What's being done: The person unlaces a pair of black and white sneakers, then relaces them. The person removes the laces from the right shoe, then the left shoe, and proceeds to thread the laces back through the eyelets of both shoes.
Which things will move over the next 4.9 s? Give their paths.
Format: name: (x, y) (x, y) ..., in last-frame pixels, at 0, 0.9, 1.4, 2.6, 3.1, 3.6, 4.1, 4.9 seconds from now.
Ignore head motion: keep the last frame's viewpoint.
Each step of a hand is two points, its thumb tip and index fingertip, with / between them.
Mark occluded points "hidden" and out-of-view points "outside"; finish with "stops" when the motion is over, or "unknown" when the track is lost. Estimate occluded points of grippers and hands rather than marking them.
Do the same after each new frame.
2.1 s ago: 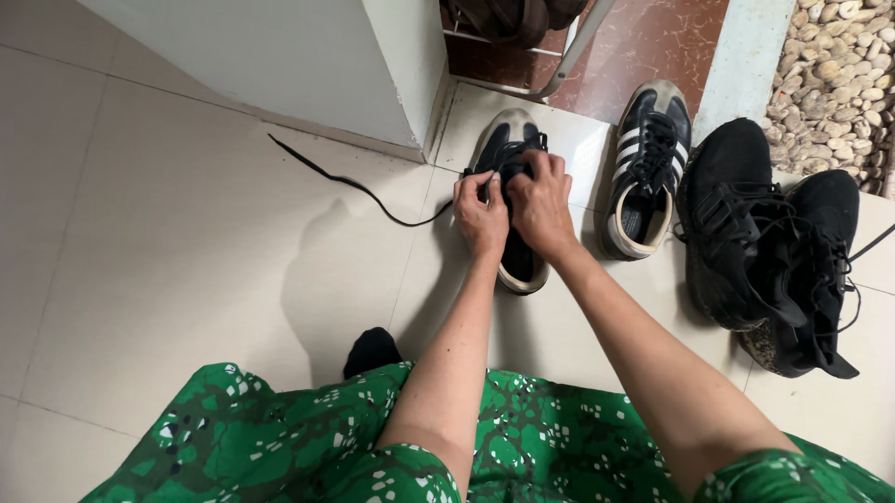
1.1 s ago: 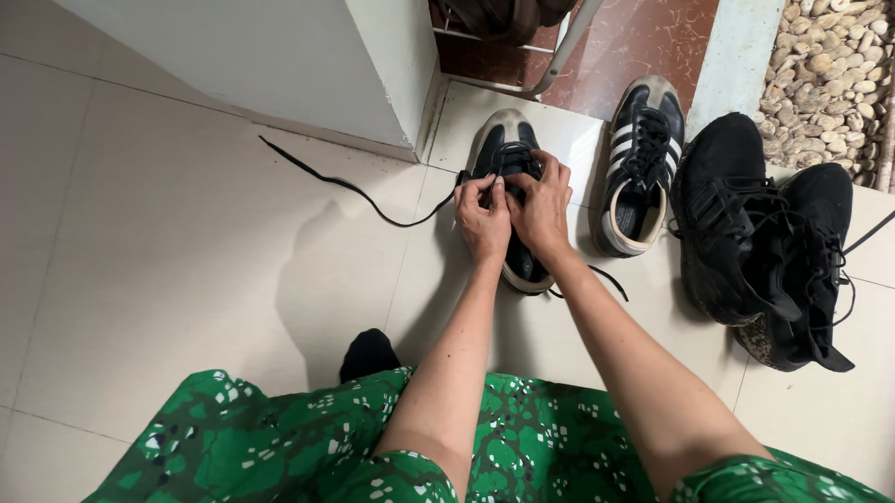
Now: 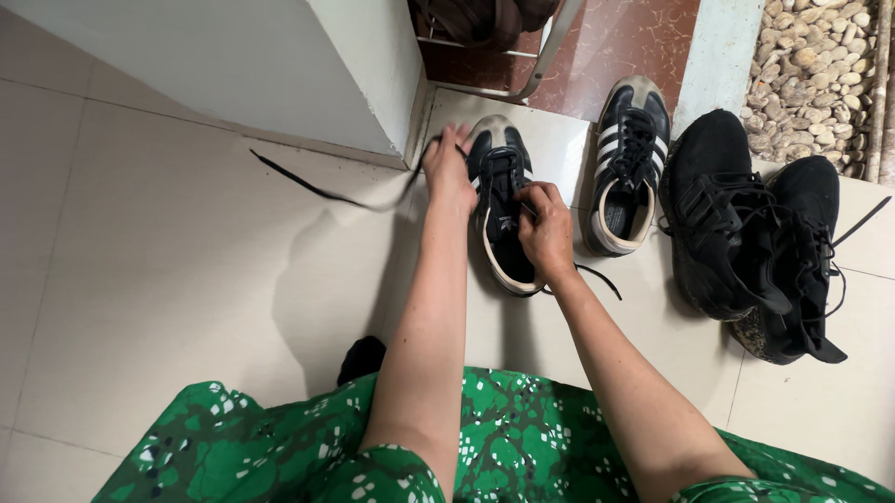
black shoelace: (380, 207) (528, 226) (521, 178) (516, 184) (542, 223) (540, 214) (540, 216) (528, 208)
left hand: (449, 122)/(458, 121) (508, 177)/(513, 174) (482, 202)/(485, 198) (518, 165)/(512, 165) (519, 191)/(504, 185) (527, 196)/(513, 176) (529, 198)/(518, 177) (514, 189)/(513, 172)
right hand: (526, 210)/(520, 196) (547, 169)/(525, 161) (558, 146)/(569, 123) (526, 180)/(528, 159) (554, 168)/(551, 161) (532, 173)/(532, 174) (533, 170)/(532, 170) (529, 182)/(531, 173)

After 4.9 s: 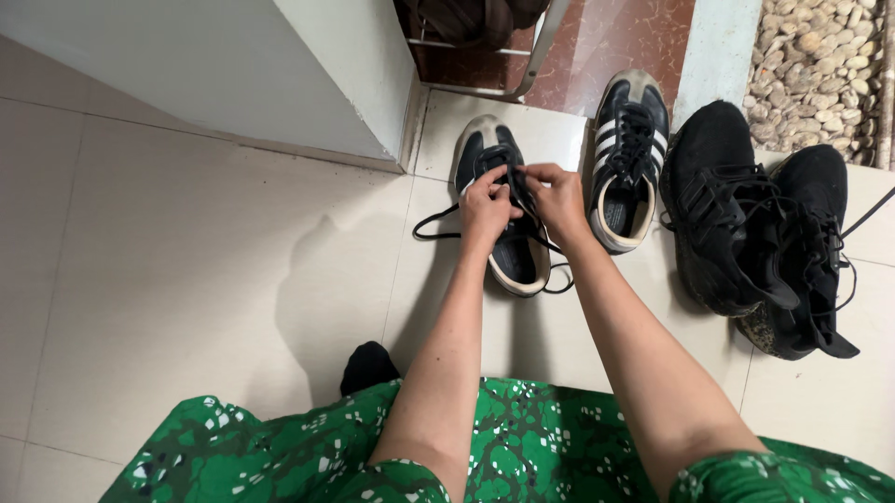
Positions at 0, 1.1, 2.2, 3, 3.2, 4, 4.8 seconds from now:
black sneaker with white stripes: (503, 204) (490, 219) (517, 190) (509, 188) (512, 188) (509, 185) (496, 195)
black shoelace: (523, 204) (498, 198) (515, 168) (510, 167) (515, 165) (508, 154) (493, 179)
left hand: (507, 185)/(506, 167) (484, 198)/(476, 195) (488, 212)/(478, 208) (492, 209)/(476, 196) (506, 188)/(503, 166) (489, 129)/(482, 160) (508, 212)/(456, 168)
right hand: (523, 177)/(525, 167) (508, 214)/(527, 195) (548, 183)/(551, 189) (535, 200)/(545, 188) (529, 200)/(525, 186) (517, 164)/(528, 169) (504, 202)/(508, 199)

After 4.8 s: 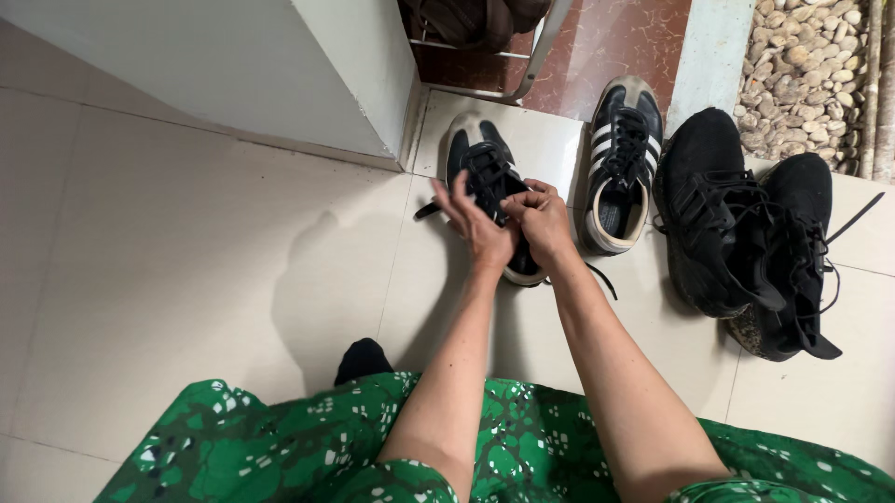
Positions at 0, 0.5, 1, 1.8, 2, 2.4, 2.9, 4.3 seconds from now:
black shoelace: (492, 182) (498, 192) (513, 214) (504, 202) (490, 221) (526, 227) (506, 179) (506, 179)
left hand: (507, 214)/(456, 170) (484, 219)/(433, 165) (495, 209)/(432, 165) (497, 207)/(463, 192) (496, 219)/(459, 182) (496, 215)/(447, 173) (506, 202)/(462, 163) (495, 197)/(469, 166)
right hand: (502, 205)/(506, 202) (510, 237)/(515, 237) (535, 256)/(528, 256) (515, 260)/(506, 264) (489, 299)/(477, 306) (561, 254)/(558, 252) (514, 205)/(517, 189) (541, 185)/(558, 183)

